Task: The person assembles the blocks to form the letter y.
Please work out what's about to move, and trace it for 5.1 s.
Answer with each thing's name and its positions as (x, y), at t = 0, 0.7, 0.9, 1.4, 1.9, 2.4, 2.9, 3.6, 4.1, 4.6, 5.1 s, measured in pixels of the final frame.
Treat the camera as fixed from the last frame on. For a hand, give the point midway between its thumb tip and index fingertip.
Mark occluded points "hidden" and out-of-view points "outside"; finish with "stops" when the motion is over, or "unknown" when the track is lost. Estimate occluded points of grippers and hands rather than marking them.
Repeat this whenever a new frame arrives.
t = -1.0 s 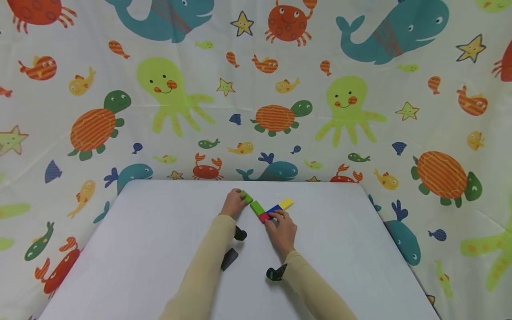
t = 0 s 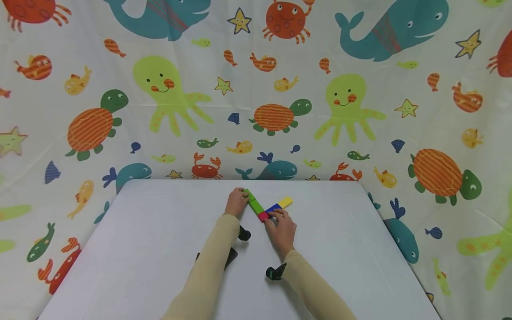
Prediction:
dark brown block: (230, 257) (230, 257) (230, 257) (230, 257) (230, 257) (230, 257) (228, 257) (235, 251) (235, 251) (239, 244) (242, 232)
left hand: (244, 197) (244, 197) (244, 197) (243, 197) (240, 197) (236, 217) (227, 261) (230, 254) (231, 255) (233, 244) (236, 234)

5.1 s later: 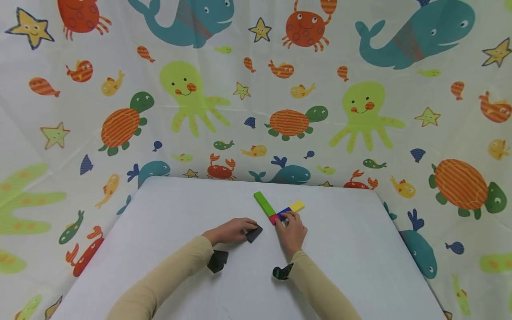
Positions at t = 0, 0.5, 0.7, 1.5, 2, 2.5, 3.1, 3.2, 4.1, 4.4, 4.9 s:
dark brown block: (254, 234) (258, 228) (259, 228) (260, 225) (265, 224) stops
left hand: (247, 235) (253, 230) (255, 231) (257, 228) (259, 228) (260, 228) (260, 228) (260, 228) (254, 227) (238, 236) (221, 259)

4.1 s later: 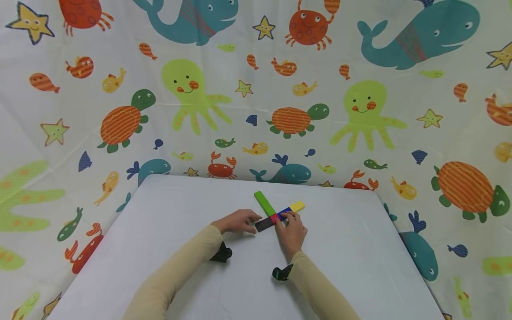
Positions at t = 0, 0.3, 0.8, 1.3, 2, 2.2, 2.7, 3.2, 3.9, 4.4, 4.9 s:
dark brown block: (219, 255) (219, 255) (218, 256) (228, 243) (233, 242) (235, 237) (237, 235) (241, 230) (247, 227) stops
left hand: (254, 227) (238, 236) (221, 259) (228, 245) (229, 244) (231, 239) (233, 236) (237, 232) (243, 230) stops

